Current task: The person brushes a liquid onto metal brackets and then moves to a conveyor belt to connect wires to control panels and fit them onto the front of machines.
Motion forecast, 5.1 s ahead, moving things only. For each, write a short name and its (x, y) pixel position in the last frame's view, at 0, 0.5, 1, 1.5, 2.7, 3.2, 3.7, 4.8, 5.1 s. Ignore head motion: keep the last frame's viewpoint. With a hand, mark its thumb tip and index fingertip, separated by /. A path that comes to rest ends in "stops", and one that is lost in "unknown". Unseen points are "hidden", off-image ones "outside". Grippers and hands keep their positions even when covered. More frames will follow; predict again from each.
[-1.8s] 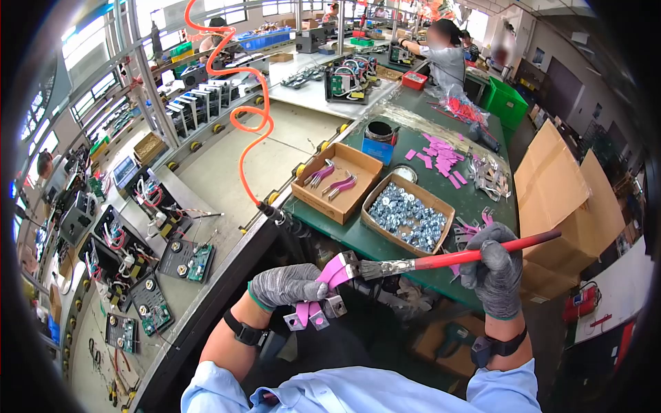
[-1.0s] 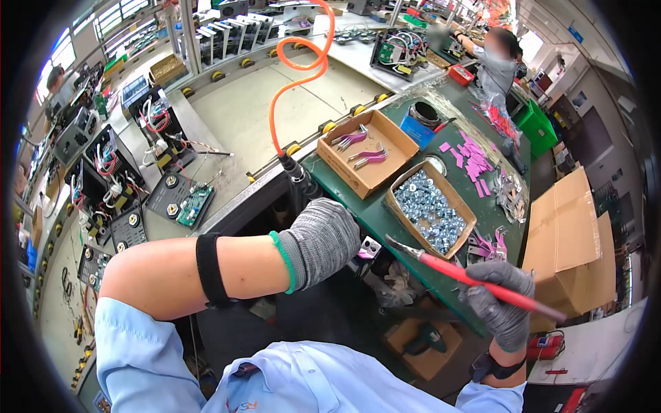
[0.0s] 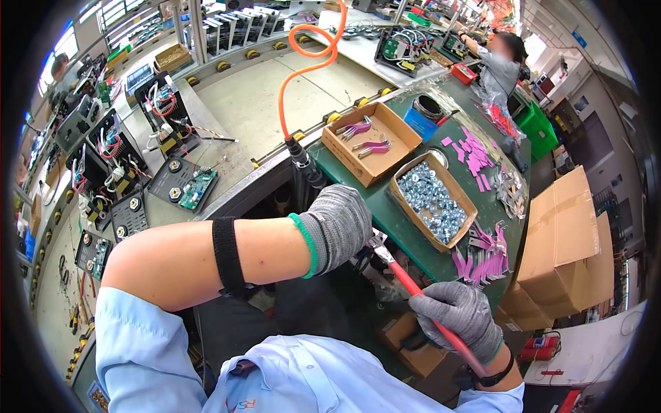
red-handled brush with taped ferrule: (421, 298) (425, 297) (415, 310) (456, 287) (537, 228) (525, 226) (522, 229) (544, 323) (545, 329)
bunch of pink-sleeved metal brackets: (373, 242) (373, 248) (374, 260) (373, 258) (377, 138) (371, 140) stops
thin red-handled brush: (444, 120) (444, 120) (444, 120) (444, 120) hidden (453, 121) (446, 93) (453, 98) (453, 98)
left hand: (341, 234)/(339, 230) (344, 244)/(341, 239) (350, 251)/(344, 249) (348, 249)/(344, 245) (376, 140)/(366, 133) (455, 133)/(450, 119) (456, 93)/(444, 88) (502, 245)/(504, 243) (520, 238)/(516, 237)
right hand: (423, 322)/(416, 308) (419, 304)/(418, 312) (414, 329)/(406, 310) (444, 307)/(442, 294) (532, 239)/(537, 230) (516, 237)/(524, 230) (513, 234)/(523, 227) (535, 336)/(541, 328) (537, 342)/(542, 334)

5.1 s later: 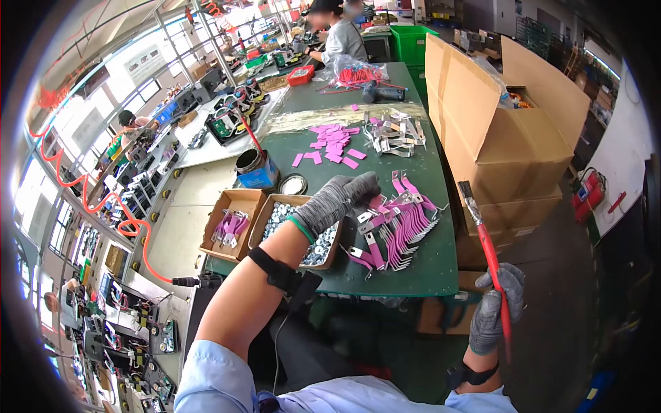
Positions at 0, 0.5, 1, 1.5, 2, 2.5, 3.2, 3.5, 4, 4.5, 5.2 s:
red-handled brush with taped ferrule: (494, 264) (458, 259) (446, 255) stops
bunch of pink-sleeved metal brackets: (377, 215) (381, 210) (390, 207) (391, 209) (399, 203) (393, 200) (391, 203) (395, 201) (396, 195) (393, 199) (358, 194)
left hand: (375, 194)/(381, 191) (378, 210)/(380, 199) (394, 214)/(383, 204) (391, 225)/(382, 218) (397, 213)/(387, 201) (392, 205)/(386, 196) (389, 218)/(387, 202) (393, 217)/(385, 204) (404, 199)/(389, 187) (393, 216)/(382, 207) (365, 194)/(368, 191)
right hand: (489, 293)/(497, 272) (452, 277)/(460, 264) (441, 268)/(448, 255) stops

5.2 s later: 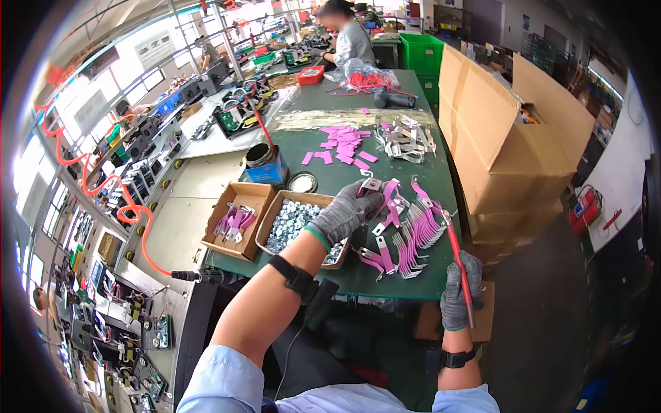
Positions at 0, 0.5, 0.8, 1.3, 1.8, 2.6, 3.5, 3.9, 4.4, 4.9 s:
red-handled brush with taped ferrule: (459, 260) (403, 266) (311, 310) (283, 313) (303, 306) (283, 287) (304, 275) (276, 276) (259, 275) (254, 265)
bunch of pink-sleeved metal brackets: (379, 194) (233, 271) (215, 290) (212, 298) (231, 294) (218, 264) (222, 278) (223, 308) (218, 323) (213, 325)
left hand: (384, 195)/(387, 192) (236, 280)/(247, 270) (231, 311)/(222, 307) (224, 309)/(222, 308) (237, 304)/(238, 298) (220, 265)/(229, 257) (227, 282)/(230, 276) (226, 313)/(225, 295) (223, 330)/(226, 317) (218, 334)/(225, 329)
right hand: (455, 268)/(461, 257) (416, 288)/(417, 271) (328, 316)/(322, 303) (300, 323)/(297, 308) (319, 312)/(313, 301) (297, 294)/(293, 283) (333, 285)/(320, 279) (296, 271)/(289, 263) (274, 274)/(267, 264) (270, 262)/(260, 251)

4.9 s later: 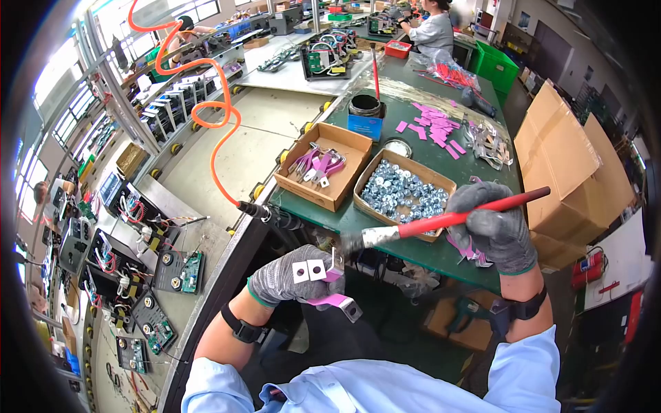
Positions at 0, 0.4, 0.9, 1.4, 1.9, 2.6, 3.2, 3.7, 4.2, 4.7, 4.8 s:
red-handled brush with taped ferrule: (446, 220) (439, 232) (436, 230) (423, 254) (423, 263) (436, 262) (423, 272) (430, 287) (416, 278) (448, 265) (477, 242)
bunch of pink-sleeved metal brackets: (323, 282) (330, 282) (334, 276) (327, 261) (320, 257) (321, 252) (324, 251) (320, 245) (320, 239) (318, 232) (312, 206)
left hand: (332, 296)/(337, 289) (336, 301)/(341, 289) (336, 288)/(344, 277) (330, 272)/(331, 260) (325, 267)/(324, 256) (325, 257)/(329, 246) (328, 256)/(338, 238) (325, 257)/(333, 235) (333, 258)/(338, 233) (326, 244)/(327, 236) (317, 216)/(321, 215)
right hand: (475, 221)/(460, 207) (461, 235)/(446, 222) (468, 228)/(455, 215) (446, 265)/(436, 251) (434, 273)/(423, 260) (430, 277)/(419, 263) (427, 297)/(419, 286) (441, 316)/(424, 308) (428, 317)/(411, 306) (457, 305)/(454, 295) (478, 285)/(483, 275)

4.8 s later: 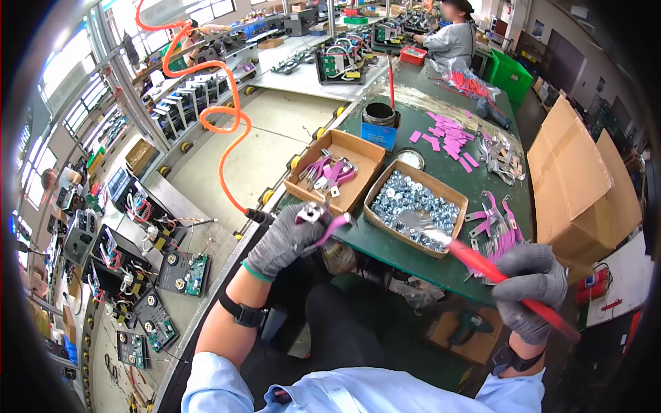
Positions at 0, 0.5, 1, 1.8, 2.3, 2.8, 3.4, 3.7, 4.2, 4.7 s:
red-handled brush with taped ferrule: (487, 269) (556, 282) (549, 285) (534, 276) (535, 276) (535, 278) (535, 276) (534, 279) stops
bunch of pink-sleeved metal brackets: (321, 219) (331, 166) stops
bunch of pink-sleeved metal brackets: hidden (486, 219) (486, 219) (496, 219) (496, 219) (504, 192) (503, 187) (500, 196) (496, 197) (504, 183)
left hand: (326, 230)/(330, 229) (334, 171)/(320, 163) (446, 219)/(446, 207) (486, 223)/(490, 222) (488, 227)/(493, 227) (497, 194)/(505, 190) (505, 195)/(499, 199) (502, 207)/(487, 202) (493, 202)/(492, 198) (515, 188)/(506, 187)
right hand: (484, 312)/(490, 304) (554, 302)/(560, 303) (546, 294)/(548, 287) (522, 287)/(533, 277) stops

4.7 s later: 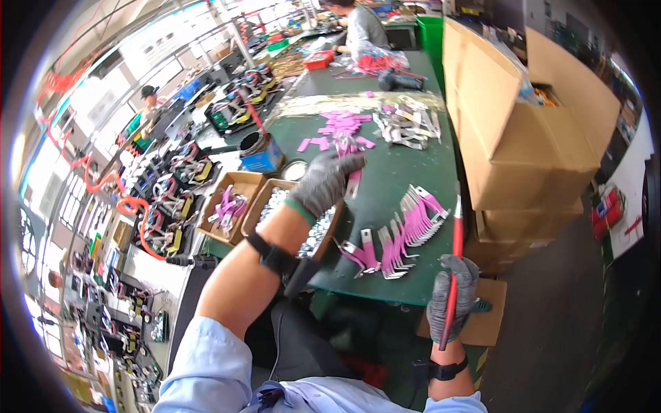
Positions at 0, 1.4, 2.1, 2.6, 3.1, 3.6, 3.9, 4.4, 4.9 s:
red-handled brush with taped ferrule: (455, 263) (227, 117) (227, 121) (191, 227) (202, 247) (205, 262) (209, 246) (218, 239) (229, 233)
bunch of pink-sleeved metal brackets: (349, 161) (192, 282) (181, 286) (174, 279) (175, 275) (187, 270) (191, 277) (196, 280) (194, 271)
left hand: (365, 159)/(363, 163) (198, 290)/(211, 283) (189, 295)/(200, 289) (181, 291)/(199, 281) (186, 289)/(200, 283) (198, 283)/(212, 277) (200, 292)/(219, 279) (209, 300)/(221, 286) (205, 287)/(217, 282)
right hand: (438, 275)/(446, 261) (219, 129)/(235, 123) (228, 130)/(231, 130) (171, 196)/(192, 210) (190, 226)/(208, 237) (194, 237)/(211, 250) (197, 223)/(215, 233) (208, 219)/(225, 230) (215, 219)/(237, 223)

